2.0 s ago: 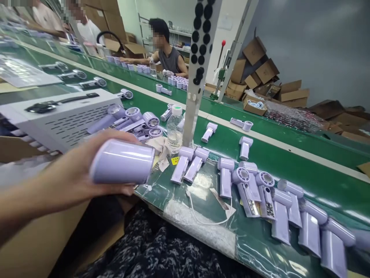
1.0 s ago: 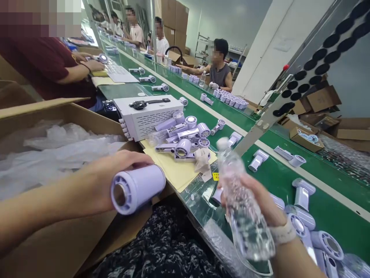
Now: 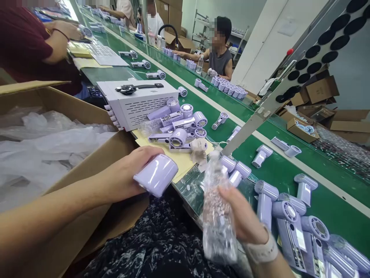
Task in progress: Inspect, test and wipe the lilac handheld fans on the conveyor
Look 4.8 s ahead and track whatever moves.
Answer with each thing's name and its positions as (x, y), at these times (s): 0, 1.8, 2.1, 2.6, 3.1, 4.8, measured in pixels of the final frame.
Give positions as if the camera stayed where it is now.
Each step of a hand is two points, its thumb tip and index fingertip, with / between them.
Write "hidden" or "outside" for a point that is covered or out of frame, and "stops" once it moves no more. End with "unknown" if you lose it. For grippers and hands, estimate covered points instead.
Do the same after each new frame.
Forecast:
lilac handheld fan: (156, 175) (218, 204) (188, 201) (210, 208) (212, 197) hidden
clear plastic bottle: (218, 210) (228, 134) stops
off-white wiping cloth: (199, 150) hidden (239, 195) (233, 178) (219, 191) (206, 149)
left hand: (157, 177)/(164, 157) (208, 207)/(213, 177) (182, 191)/(215, 188) (210, 167)/(225, 209) (215, 166)/(221, 178) unknown

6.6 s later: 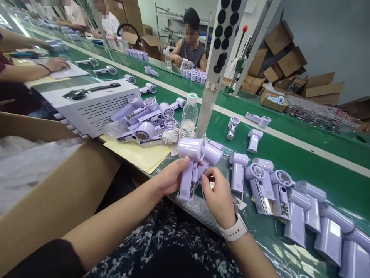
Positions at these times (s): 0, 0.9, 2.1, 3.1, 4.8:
lilac handheld fan: (190, 164) (196, 151) hidden (203, 164) (201, 172)
lilac handheld fan: (207, 160) (209, 146) (214, 154) (232, 175) (233, 179)
white charging cable: (212, 185) (205, 192) hidden hidden hidden
left hand: (187, 158)/(198, 166) (179, 140)/(203, 157) unknown
right hand: (206, 174)/(203, 177) (206, 184)/(202, 196) (214, 180)/(212, 165) (228, 184)/(225, 175) (234, 189)/(226, 180)

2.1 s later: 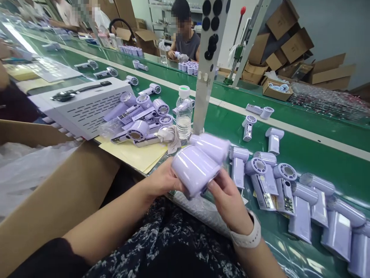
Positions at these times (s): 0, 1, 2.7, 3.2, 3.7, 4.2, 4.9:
lilac handheld fan: hidden (197, 164) (194, 172) (165, 175) (139, 191) (156, 168) (165, 170)
lilac handheld fan: (211, 151) (233, 174) (241, 180) (185, 171) (160, 185) (174, 164) (180, 165)
lilac handheld fan: (274, 140) (274, 140) (274, 140) (303, 150) (273, 134) (209, 154) (225, 171)
lilac handheld fan: (249, 127) (249, 127) (249, 127) (249, 127) (261, 129) (194, 158) (194, 168)
right hand: (209, 180)/(208, 164) (224, 183)/(222, 174) (230, 189)/(223, 179) (291, 133)/(294, 140) (264, 127)/(274, 138) (191, 178)/(200, 162) (227, 190)/(227, 193)

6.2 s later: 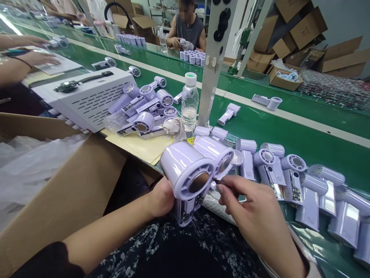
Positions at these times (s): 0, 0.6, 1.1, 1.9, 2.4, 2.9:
lilac handheld fan: (187, 181) (185, 186) (184, 182) (183, 187) (183, 186) (180, 185)
lilac handheld fan: (213, 166) (212, 183) (211, 178) (212, 184) (210, 185) (208, 184)
thin metal blade: (219, 182) (218, 186) (220, 184) (220, 190) (219, 194) (224, 192)
left hand: (163, 182)/(199, 185) (159, 167)/(193, 193) (158, 160)/(195, 189) (163, 172)/(192, 194) (159, 168)/(196, 193) (153, 174)/(195, 192)
right hand: (221, 184)/(218, 196) (214, 185)/(216, 199) (221, 186)/(217, 198) (214, 190)/(214, 205) (217, 195)/(215, 207) (229, 192)/(225, 197)

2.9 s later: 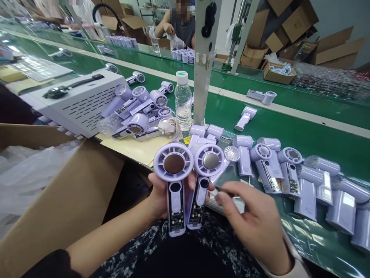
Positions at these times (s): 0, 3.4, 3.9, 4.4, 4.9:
lilac handheld fan: (175, 185) (135, 161) (160, 162) (188, 162) (223, 163)
lilac handheld fan: (203, 182) (146, 138) (330, 91) (307, 90) (328, 71)
thin metal blade: (220, 189) hidden hidden hidden (231, 183)
left hand: (146, 176)/(191, 191) (98, 160)/(127, 149) unknown
right hand: (225, 189)/(221, 194) (177, 138)/(183, 127) (300, 108)/(303, 108) (301, 103)/(307, 100) (272, 176)/(265, 160)

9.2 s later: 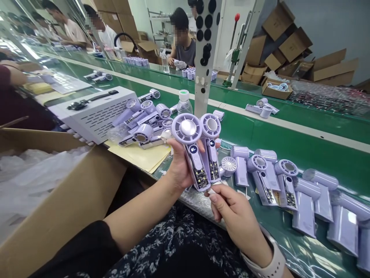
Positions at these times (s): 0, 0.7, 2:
lilac handheld fan: (212, 145) (211, 147) (204, 146)
white charging cable: (215, 188) (213, 188) (223, 180)
left hand: (172, 132)/(202, 152) (173, 143)/(205, 160) (178, 154)/(203, 158)
right hand: (208, 192)/(204, 203) (208, 190)/(202, 205) (225, 187)/(219, 192)

